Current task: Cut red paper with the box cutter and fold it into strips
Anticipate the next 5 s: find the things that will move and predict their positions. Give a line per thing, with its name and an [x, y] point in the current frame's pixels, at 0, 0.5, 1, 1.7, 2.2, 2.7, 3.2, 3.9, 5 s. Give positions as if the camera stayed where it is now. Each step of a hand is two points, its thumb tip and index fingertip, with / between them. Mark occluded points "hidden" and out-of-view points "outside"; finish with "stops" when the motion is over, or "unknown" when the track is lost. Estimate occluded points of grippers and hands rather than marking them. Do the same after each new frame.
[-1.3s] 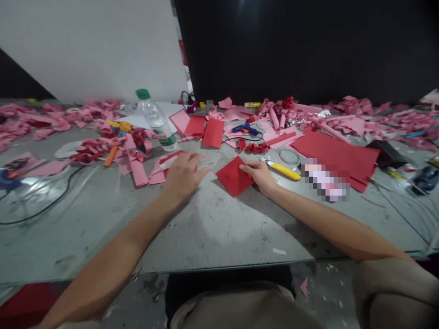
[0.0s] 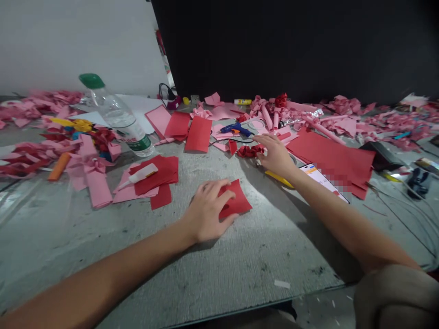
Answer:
red paper chain with pink pointed tip: [251, 151] [239, 149] [249, 153] [241, 156] [240, 159] [234, 161] [233, 158] [232, 164] [231, 162]
right hand: [258, 154]/[249, 140] [238, 146]/[236, 139] [225, 115]/[218, 114] [236, 157]/[228, 158] [229, 156]/[230, 158] [226, 163]/[219, 152] [224, 162]/[225, 158] [226, 165]/[224, 164] [223, 163]/[217, 161]

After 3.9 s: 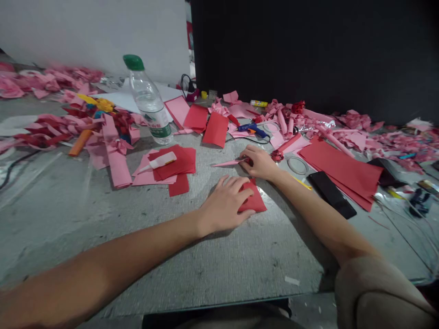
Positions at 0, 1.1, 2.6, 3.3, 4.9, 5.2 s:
small red paper square: [251, 196] [250, 196] [241, 200] [243, 198] [248, 201] [245, 206]
red paper chain with pink pointed tip: [250, 162] [249, 160] [251, 149] stops
left hand: [254, 212]/[251, 196] [254, 213]/[251, 197] [216, 151]/[215, 145] [252, 222]/[251, 204] [251, 227]/[251, 212] [248, 227]/[251, 205]
right hand: [242, 162]/[239, 161] [239, 159]/[233, 158] [293, 147]/[287, 144] [284, 146]/[277, 142] [253, 150]/[244, 148] [252, 157]/[241, 153]

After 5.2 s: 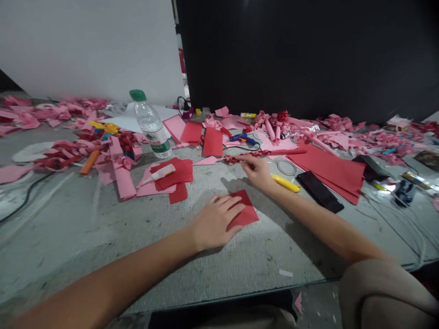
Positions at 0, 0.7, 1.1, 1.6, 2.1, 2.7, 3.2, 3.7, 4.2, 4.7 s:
small red paper square: [241, 209] [236, 210] [231, 205] [226, 206] [225, 196] [222, 185] [229, 193] [232, 200] [231, 200] [227, 207]
left hand: [242, 227]/[244, 207] [233, 219]/[239, 197] [226, 210]/[235, 191] [220, 198]/[226, 180] [226, 190]/[205, 167] [219, 186]/[218, 185] [220, 200]/[227, 200] [229, 210]/[234, 208] [231, 204]/[234, 200] [235, 203]/[232, 198]
right hand: [242, 163]/[233, 161] [242, 183]/[233, 180] [238, 181]/[234, 181] [236, 188]/[230, 180] [237, 187]/[237, 184] [240, 183]/[240, 170] [236, 191]/[233, 191] [235, 189]/[234, 197] [242, 180]/[237, 201] [231, 196]/[233, 200]

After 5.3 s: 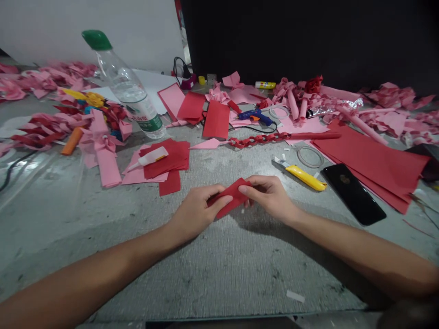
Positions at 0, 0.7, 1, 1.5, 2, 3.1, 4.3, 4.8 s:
small red paper square: [231, 197] [231, 196] [231, 197] [232, 199] [231, 200] [235, 197] [236, 195] [236, 190]
left hand: [233, 197]/[230, 206] [231, 194]/[230, 202] [231, 193]/[229, 204] [234, 197]/[228, 207] [232, 194]/[228, 207] [234, 196]/[229, 207] [235, 195]/[231, 200] [231, 188]/[227, 198]
right hand: [238, 188]/[239, 196] [239, 187]/[238, 193] [239, 187]/[239, 194] [238, 187]/[240, 195] [238, 189]/[241, 198] [238, 189]/[241, 196] [239, 187]/[241, 192] [242, 183]/[246, 190]

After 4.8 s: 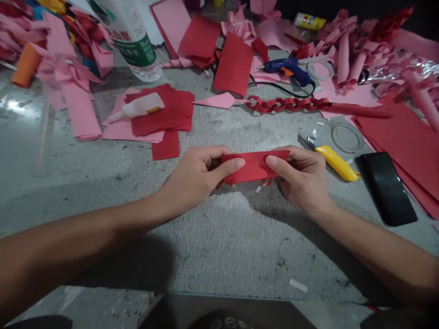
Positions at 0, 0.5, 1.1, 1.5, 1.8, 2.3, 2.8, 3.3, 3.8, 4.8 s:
small red paper square: [254, 166] [255, 166] [256, 166] [255, 165] [256, 165] [259, 180] [260, 161] [247, 179] stops
left hand: [248, 162]/[238, 174] [248, 160]/[241, 173] [246, 158]/[237, 177] [246, 159]/[237, 177] [244, 159]/[235, 178] [252, 181]/[236, 195] [254, 170]/[238, 181] [257, 161]/[235, 177] [257, 166]/[233, 181] [254, 163]/[236, 181]
right hand: [265, 159]/[265, 167] [264, 160]/[266, 167] [266, 159]/[268, 165] [266, 159]/[267, 166] [265, 160]/[268, 165] [257, 167]/[261, 178] [256, 173]/[253, 174] [242, 189]/[248, 194] [245, 186]/[248, 193] [243, 186]/[247, 190]

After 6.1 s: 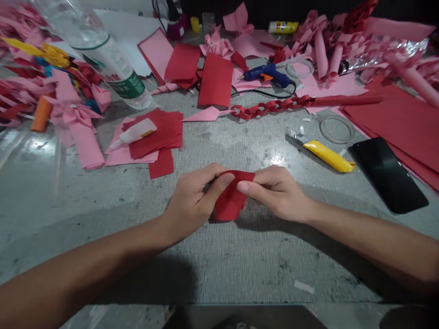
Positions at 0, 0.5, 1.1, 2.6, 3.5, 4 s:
small red paper square: [232, 195] [232, 207] [235, 205] [226, 192] [242, 171] [243, 168]
left hand: [232, 176]/[230, 190] [245, 190]/[242, 190] [237, 178]/[235, 187] [226, 165]/[222, 171] [233, 170]/[230, 180] [240, 183]/[231, 196]
right hand: [235, 188]/[249, 209] [231, 201]/[264, 207] [228, 204]/[261, 210] [239, 175]/[247, 190] [242, 168]/[248, 178] [243, 166]/[254, 179]

